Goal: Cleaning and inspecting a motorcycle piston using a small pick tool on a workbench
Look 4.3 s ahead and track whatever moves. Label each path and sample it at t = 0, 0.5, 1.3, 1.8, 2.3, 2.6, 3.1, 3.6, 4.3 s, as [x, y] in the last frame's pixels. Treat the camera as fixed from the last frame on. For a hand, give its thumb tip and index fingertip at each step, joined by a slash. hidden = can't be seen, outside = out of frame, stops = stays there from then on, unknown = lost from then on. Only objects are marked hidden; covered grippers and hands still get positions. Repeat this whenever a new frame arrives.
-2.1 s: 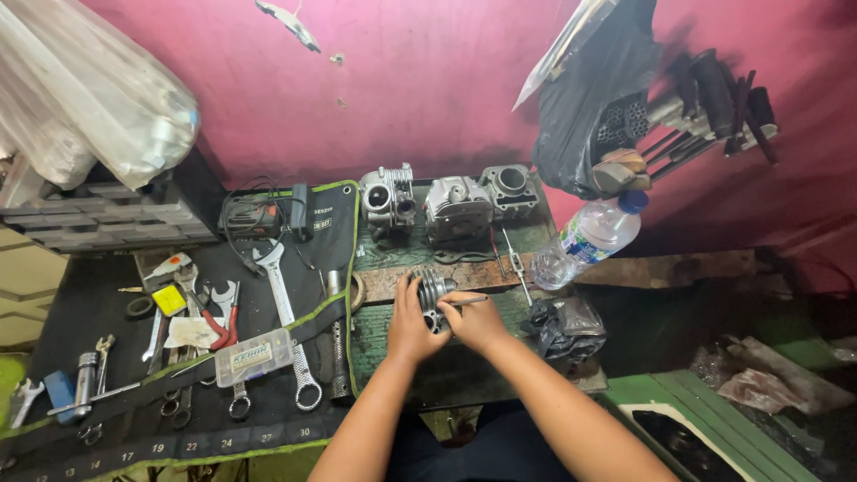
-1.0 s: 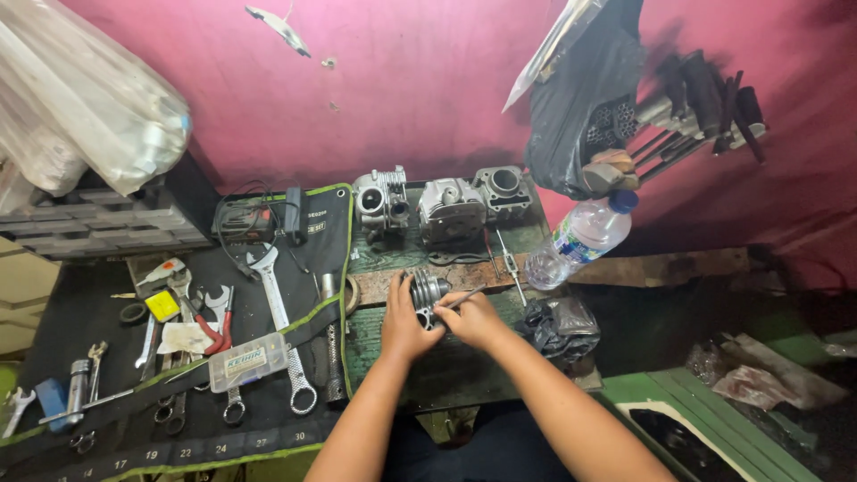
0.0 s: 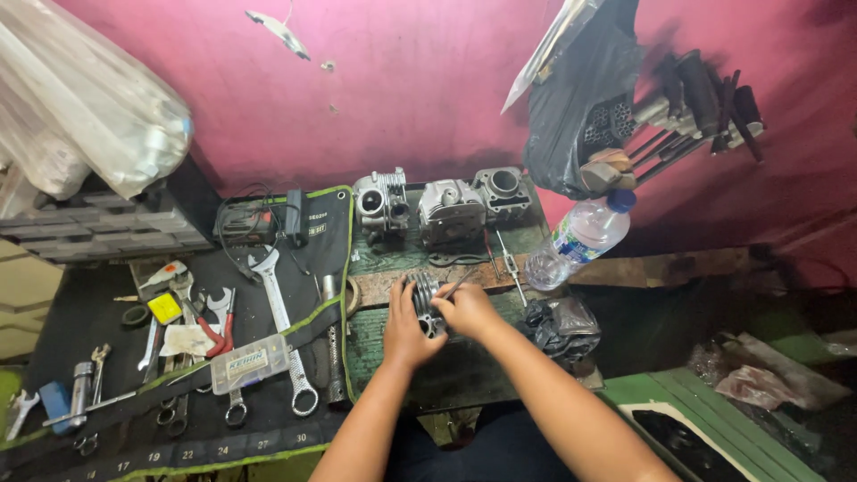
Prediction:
thin metal pick tool: [454, 288] [456, 302] [462, 327] [459, 327] [466, 320] [458, 317] [465, 349] [460, 335] [461, 329]
left hand: [443, 334]/[414, 283] [442, 330]/[414, 282] [441, 333]/[413, 278] [441, 339]/[419, 281] [427, 356]/[425, 273] stops
right hand: [434, 300]/[434, 297] [435, 310]/[434, 306] [439, 325]/[437, 325] [437, 316]/[430, 316] [445, 322]/[437, 322] [437, 312]/[433, 316] [445, 342]/[436, 334] [445, 331]/[434, 325] [442, 329]/[438, 327]

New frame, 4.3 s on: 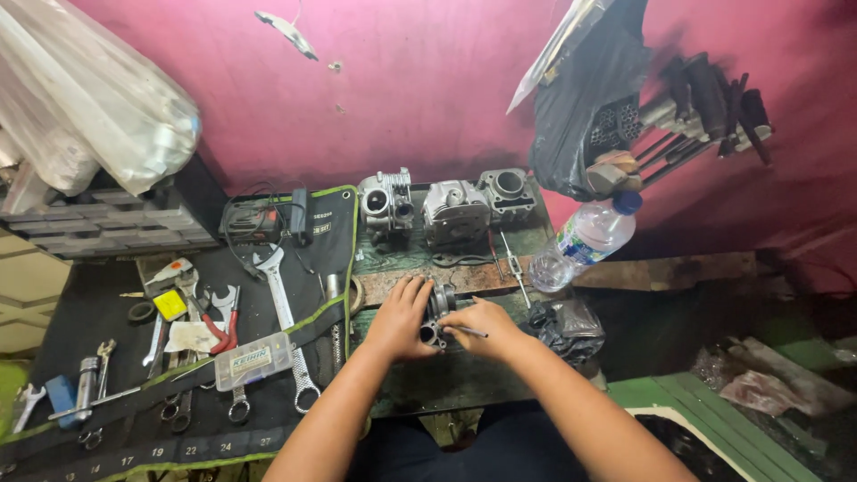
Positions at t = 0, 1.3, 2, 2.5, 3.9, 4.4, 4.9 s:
thin metal pick tool: [465, 331] [455, 316] [495, 303] [475, 329] [473, 305] [479, 305] [469, 310]
left hand: [435, 354]/[431, 282] [433, 348]/[424, 274] [438, 352]/[427, 279] [445, 350]/[430, 284] [447, 322]/[402, 285] [439, 325]/[409, 275] [435, 319]/[415, 284]
right hand: [446, 330]/[441, 329] [440, 306]/[434, 309] [467, 301]/[458, 296] [450, 315]/[442, 312] [461, 303]/[448, 299] [461, 293]/[450, 293] [454, 309]/[447, 314]

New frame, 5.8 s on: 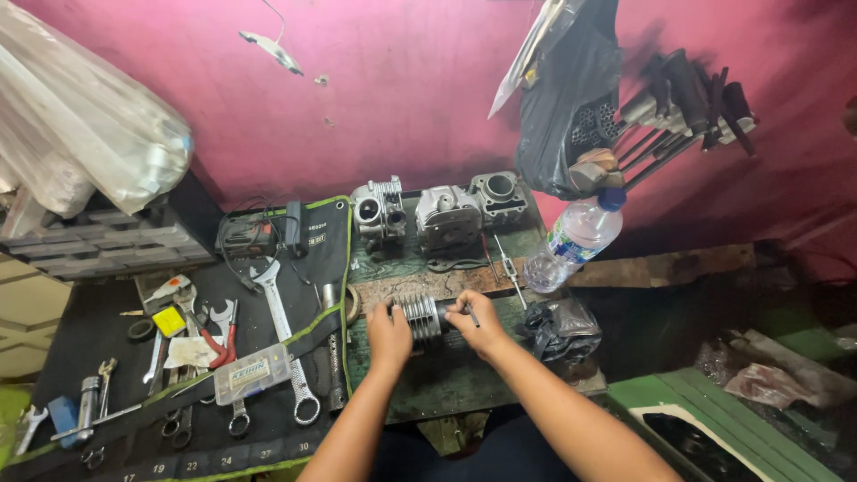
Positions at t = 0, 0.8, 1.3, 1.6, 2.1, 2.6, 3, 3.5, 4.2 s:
finned metal engine cylinder block: [422, 320] [434, 336] [428, 315] stops
thin metal pick tool: [471, 315] [483, 354] [473, 331] [472, 330] [471, 330] [493, 327] [487, 333] [456, 341] [459, 344]
left hand: [395, 307]/[392, 304] [414, 346]/[415, 338] [408, 325]/[404, 316] [413, 318]/[397, 294] [414, 281]/[412, 265] [416, 292]/[420, 284] stops
right hand: [447, 313]/[459, 309] [471, 351]/[472, 346] [462, 327]/[463, 323] [461, 327]/[464, 324] [457, 326]/[464, 322] [474, 310]/[461, 305] [465, 312]/[446, 306] [441, 330]/[441, 324] [443, 329]/[441, 325]

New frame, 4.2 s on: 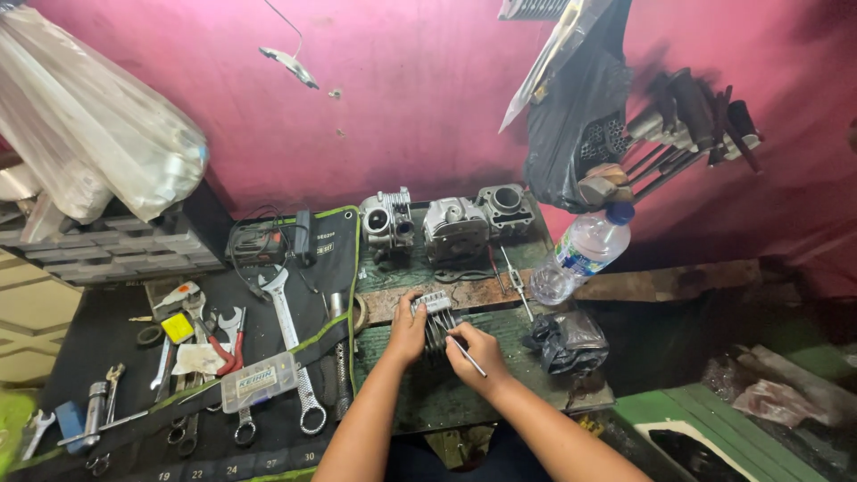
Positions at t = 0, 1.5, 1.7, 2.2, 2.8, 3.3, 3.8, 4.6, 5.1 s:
thin metal pick tool: [465, 353] [464, 359] [463, 365] [463, 354] [472, 362] [463, 353] [464, 347] [463, 352] [460, 333]
left hand: [422, 305]/[421, 293] [426, 307]/[425, 293] [427, 308]/[426, 294] [431, 313]/[442, 296] [442, 364]/[429, 291] [433, 367]/[441, 295] stops
right hand: [449, 338]/[447, 334] [447, 346]/[442, 343] [448, 356]/[445, 354] [445, 344]/[443, 340] [455, 353]/[452, 352] [448, 347]/[447, 344] [445, 338]/[446, 336] [447, 345]/[448, 344] [443, 329]/[446, 328]

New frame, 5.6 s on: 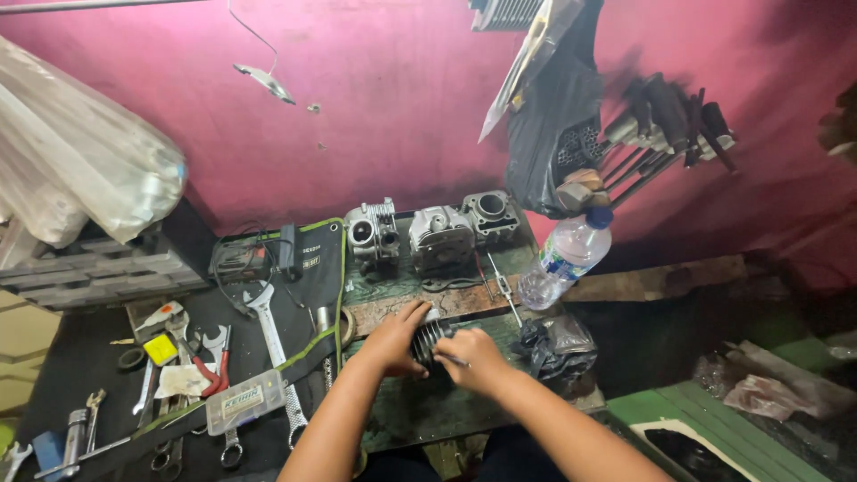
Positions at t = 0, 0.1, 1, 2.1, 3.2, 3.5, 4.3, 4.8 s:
thin metal pick tool: [453, 359] [448, 345] [448, 349] [447, 353] [447, 348] [454, 357] [450, 351] [443, 328]
right hand: [440, 359]/[439, 355] [436, 345]/[432, 340] [430, 345]/[433, 344] [436, 356]/[435, 352] [429, 344]/[428, 342] [436, 359]/[437, 357] [436, 355]/[438, 353] [428, 330]/[426, 329]

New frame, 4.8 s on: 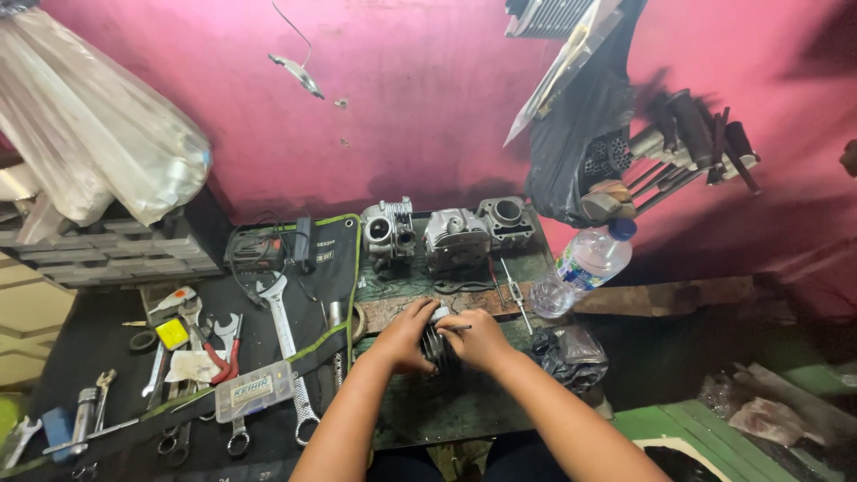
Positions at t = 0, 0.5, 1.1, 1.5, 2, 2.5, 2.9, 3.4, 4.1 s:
thin metal pick tool: [455, 329] [454, 326] [463, 327] [468, 334] [472, 355] [461, 368] [466, 362] [463, 386] [465, 397]
right hand: [440, 330]/[438, 329] [441, 329]/[442, 326] [446, 332]/[446, 331] [450, 343]/[449, 340] [450, 356]/[451, 355] [443, 353]/[440, 354] [454, 354]/[444, 351] [453, 384]/[443, 362] [456, 389]/[447, 374]

